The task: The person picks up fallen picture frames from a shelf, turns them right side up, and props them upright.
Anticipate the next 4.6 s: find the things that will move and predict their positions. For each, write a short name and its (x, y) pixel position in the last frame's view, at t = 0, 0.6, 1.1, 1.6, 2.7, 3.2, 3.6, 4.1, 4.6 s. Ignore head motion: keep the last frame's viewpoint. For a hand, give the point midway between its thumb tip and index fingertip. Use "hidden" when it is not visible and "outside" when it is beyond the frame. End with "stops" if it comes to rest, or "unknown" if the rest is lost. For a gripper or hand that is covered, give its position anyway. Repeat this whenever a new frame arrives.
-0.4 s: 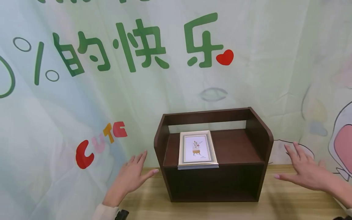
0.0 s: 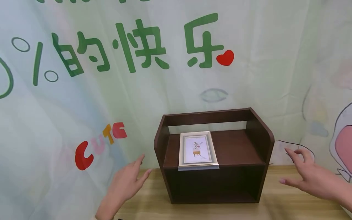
cream picture frame with plant print: (197, 150) (197, 150) (197, 150) (197, 150) (197, 150) (198, 150) (198, 149) (200, 145) (201, 141)
left hand: (143, 162) (152, 173) (165, 168) (175, 153) (179, 147) (178, 149) (178, 146) (178, 140) (179, 139)
right hand: (273, 160) (248, 174) (227, 156) (217, 145) (203, 143) (202, 143) (203, 145) (205, 137) (209, 134)

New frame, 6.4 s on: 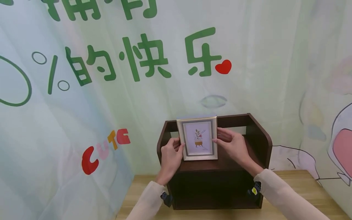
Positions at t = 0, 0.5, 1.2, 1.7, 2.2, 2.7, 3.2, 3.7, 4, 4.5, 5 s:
left hand: (177, 141) (177, 141) (177, 139) (179, 136) (181, 133) (185, 131) (186, 131) (185, 130) (183, 124) (196, 127) (198, 128)
right hand: (207, 134) (208, 135) (207, 136) (205, 143) (201, 146) (196, 149) (195, 150) (195, 151) (195, 151) (195, 150) (202, 144)

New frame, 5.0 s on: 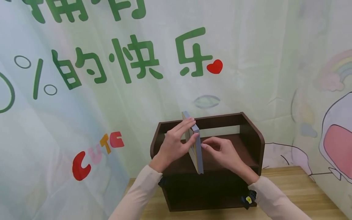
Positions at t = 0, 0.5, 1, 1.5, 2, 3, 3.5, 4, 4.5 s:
cream picture frame with plant print: (194, 141) (193, 142) (193, 142) (195, 141) (200, 141) (207, 141) stops
left hand: (190, 129) (189, 130) (189, 129) (192, 129) (201, 126) (213, 127) (213, 126) (201, 120) (187, 127)
right hand: (195, 145) (189, 148) (190, 146) (195, 146) (203, 144) (209, 148) (209, 148) (209, 149) (212, 147)

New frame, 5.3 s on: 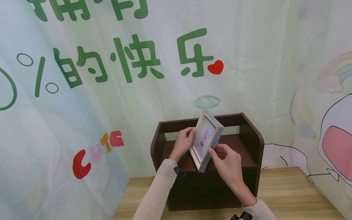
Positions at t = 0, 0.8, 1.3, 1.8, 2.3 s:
cream picture frame with plant print: (206, 140) (204, 141) (200, 141) (198, 142) (196, 141)
left hand: (190, 128) (184, 131) (178, 136) (174, 141) (172, 142)
right hand: (203, 148) (208, 145) (209, 141) (209, 137) (206, 135)

